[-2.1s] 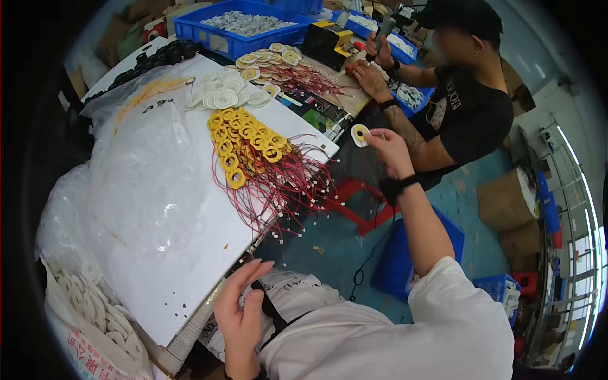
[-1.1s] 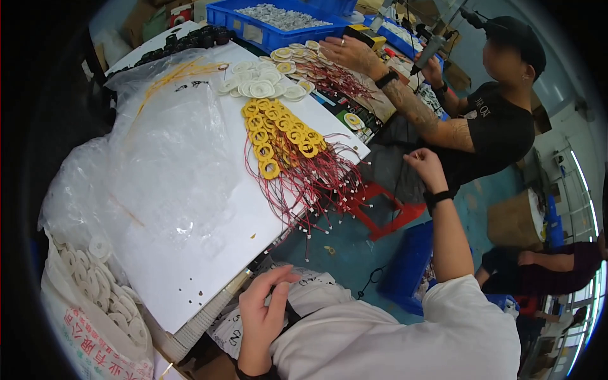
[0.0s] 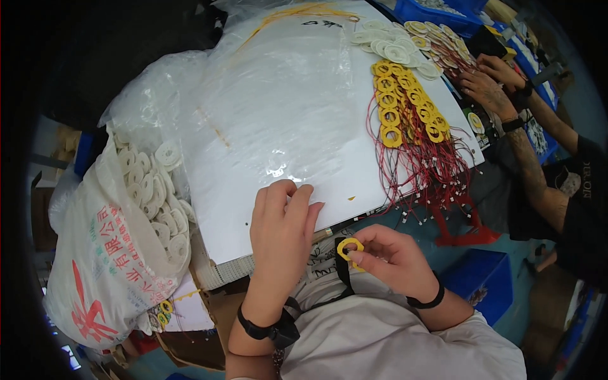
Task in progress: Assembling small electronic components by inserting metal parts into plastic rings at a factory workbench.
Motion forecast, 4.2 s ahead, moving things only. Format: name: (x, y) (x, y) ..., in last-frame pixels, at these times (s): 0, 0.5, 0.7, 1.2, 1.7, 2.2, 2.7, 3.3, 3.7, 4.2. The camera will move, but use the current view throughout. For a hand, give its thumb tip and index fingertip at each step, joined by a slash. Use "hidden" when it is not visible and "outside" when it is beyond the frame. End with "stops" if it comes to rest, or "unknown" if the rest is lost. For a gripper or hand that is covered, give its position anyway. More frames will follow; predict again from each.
yellow wired ring board: (350, 249) (337, 241) (336, 230) (293, 233) (291, 238) (286, 252) (281, 246) (258, 245) (281, 254) (298, 244)
yellow wired ring board: (358, 265) (336, 262) (328, 261) (301, 257) (304, 260) (306, 269) (309, 254) (312, 236) (306, 240) (312, 230)
clear plastic ring insert: hidden hidden (289, 203) (276, 242) (270, 240) (284, 253) (281, 248) (259, 247) hidden hidden
left hand: (313, 205)/(307, 194) (293, 203)/(293, 194) (278, 210)/(283, 205) (281, 241)/(283, 222) (269, 255)/(261, 214) (285, 269)/(275, 237) (270, 249)/(271, 228) (251, 248)/(249, 233) (270, 255)/(271, 242) (291, 255)/(290, 237)
right hand: (356, 254)/(351, 245) (344, 247)/(339, 238) (340, 238)/(336, 224) (298, 238)/(292, 240) (299, 245)/(291, 230) (300, 261)/(300, 244) (296, 257)/(297, 231) (313, 242)/(304, 227) (318, 245)/(295, 245) (308, 250)/(304, 242)

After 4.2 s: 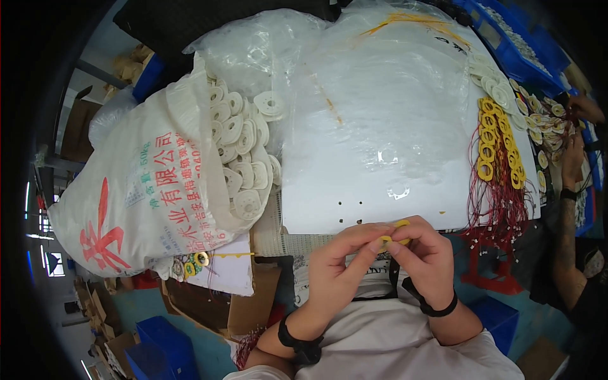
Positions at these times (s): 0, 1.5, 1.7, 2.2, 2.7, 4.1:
yellow wired ring board: (387, 239) (397, 235) (388, 236) (392, 238) (388, 237) (567, 215)
yellow wired ring board: (402, 230) (408, 237) (406, 239) (416, 226) (414, 228) hidden
white plastic disc housing: hidden (381, 216) (375, 216) (387, 230) (385, 231) (567, 215)
left hand: (379, 248)/(385, 231) (376, 243)/(376, 196) (364, 232)/(359, 198) (371, 245)/(375, 220) (374, 252)/(377, 226) (377, 219)/(378, 203)
right hand: (390, 248)/(393, 239) (402, 239)/(401, 230) (395, 242)/(394, 233) (398, 244)/(401, 229) (395, 243)/(398, 229) (549, 213)/(548, 216)

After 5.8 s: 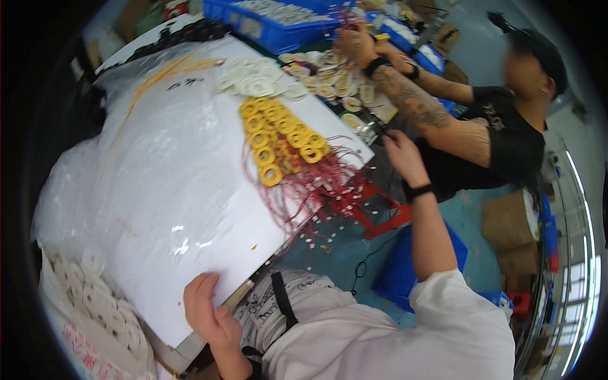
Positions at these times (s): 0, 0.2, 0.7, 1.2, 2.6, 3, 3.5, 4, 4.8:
yellow wired ring board: hidden (424, 189) (293, 325) (278, 323) hidden (258, 300) (242, 288) (242, 288) (242, 294)
left hand: (223, 302)/(215, 276) (236, 290)/(226, 271) (204, 241)/(194, 234) (215, 243)/(199, 228) (193, 321)/(191, 309) (235, 297)/(224, 278) (241, 304)/(229, 276) (242, 307)/(226, 281) (245, 308)/(229, 288)
right hand: (389, 138)/(391, 135) (425, 184)/(417, 178) (296, 322)/(285, 319) (280, 326)/(273, 323) (264, 334)/(259, 328) (260, 294)/(253, 288) (255, 282)/(246, 276) (255, 282)/(247, 277) (251, 287)/(245, 282)

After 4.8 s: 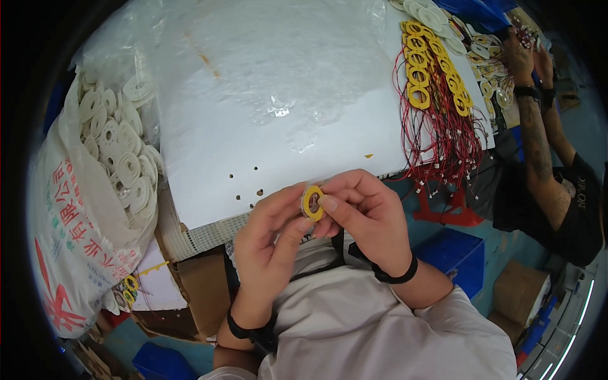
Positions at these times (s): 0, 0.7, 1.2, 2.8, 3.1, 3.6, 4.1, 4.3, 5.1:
yellow wired ring board: (313, 202) (321, 210) (318, 213) (309, 210) (315, 210) (321, 188) (284, 210) (297, 204) (290, 212)
clear plastic ring insert: (307, 202) (310, 210) (310, 212) hidden (319, 211) (309, 208) (298, 204) (293, 202) hidden
white plastic disc housing: hidden hidden hidden hidden hidden hidden (258, 188) (286, 199) (284, 208)
left hand: (307, 221)/(299, 187) (310, 230)/(301, 189) (310, 230)/(302, 189) (291, 228)/(295, 211) (285, 220)/(282, 189) (133, 177)/(122, 156) (253, 206)/(245, 167) (284, 223)/(282, 178) (294, 222)/(287, 190)
right hand: (330, 199)/(324, 190) (336, 206)/(331, 201) (333, 210)/(331, 205) (318, 221)/(315, 210) (332, 208)/(336, 196) (333, 189)/(337, 179) (307, 208)/(305, 191) (315, 206)/(311, 190) (309, 213)/(308, 196)

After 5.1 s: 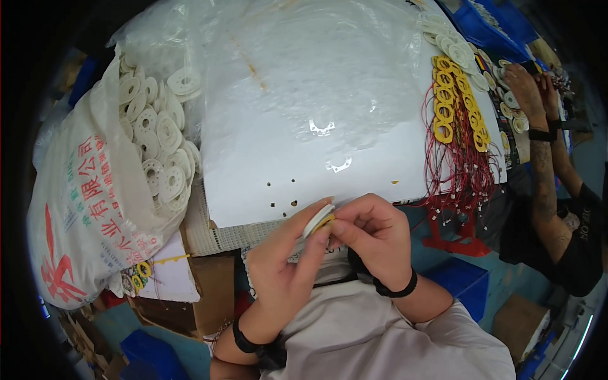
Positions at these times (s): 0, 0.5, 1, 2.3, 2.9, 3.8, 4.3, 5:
yellow wired ring board: (323, 224) (385, 247) (503, 208) (514, 146) stops
white plastic disc housing: (318, 219) (383, 246) (502, 208) (514, 146) stops
strip of yellow wired ring boards: (474, 120) (474, 120) (474, 120) (474, 120) (468, 122) (539, 137) (542, 190) (578, 227)
left hand: (324, 234)/(322, 204) (372, 250)/(375, 234) (335, 191)/(326, 174) (348, 198)/(335, 177) (356, 204)/(343, 181) (355, 201)/(344, 179) (409, 176)/(419, 160) (433, 150)/(439, 128)
right hand: (337, 227)/(339, 212) (389, 255)/(390, 234) (507, 213)/(504, 202) (514, 191)/(515, 184) (459, 112)/(477, 124) (532, 147)/(529, 146) (533, 197)/(529, 190) (569, 224)/(563, 215)

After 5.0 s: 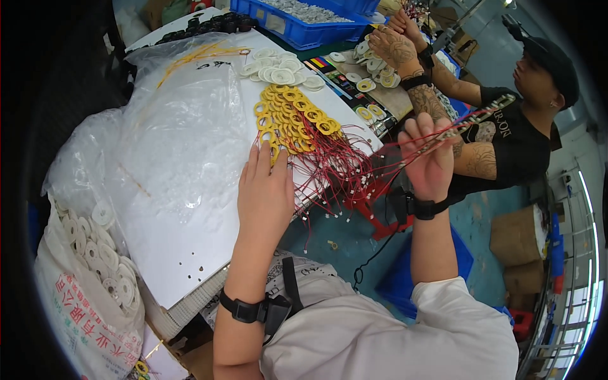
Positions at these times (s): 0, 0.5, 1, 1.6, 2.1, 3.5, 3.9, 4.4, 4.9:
strip of yellow wired ring boards: (456, 129) (495, 134) (489, 132) (515, 129) (512, 128) (221, 272) (256, 258) (268, 266) (252, 272)
left hand: (286, 172)/(282, 150) (296, 175)/(287, 152) (352, 176)/(352, 164) (330, 186)/(337, 174) (359, 202)/(363, 195) (223, 285)/(223, 281) (215, 266)/(210, 260) (224, 226)/(206, 219) (184, 257)/(187, 231)
right hand: (449, 135)/(435, 134) (498, 136)/(487, 132) (491, 133)/(480, 134) (516, 125)/(513, 128) (516, 130)/(510, 128) (241, 288)/(239, 276) (262, 257)/(250, 251) (270, 262)/(259, 257) (246, 265)/(236, 247)

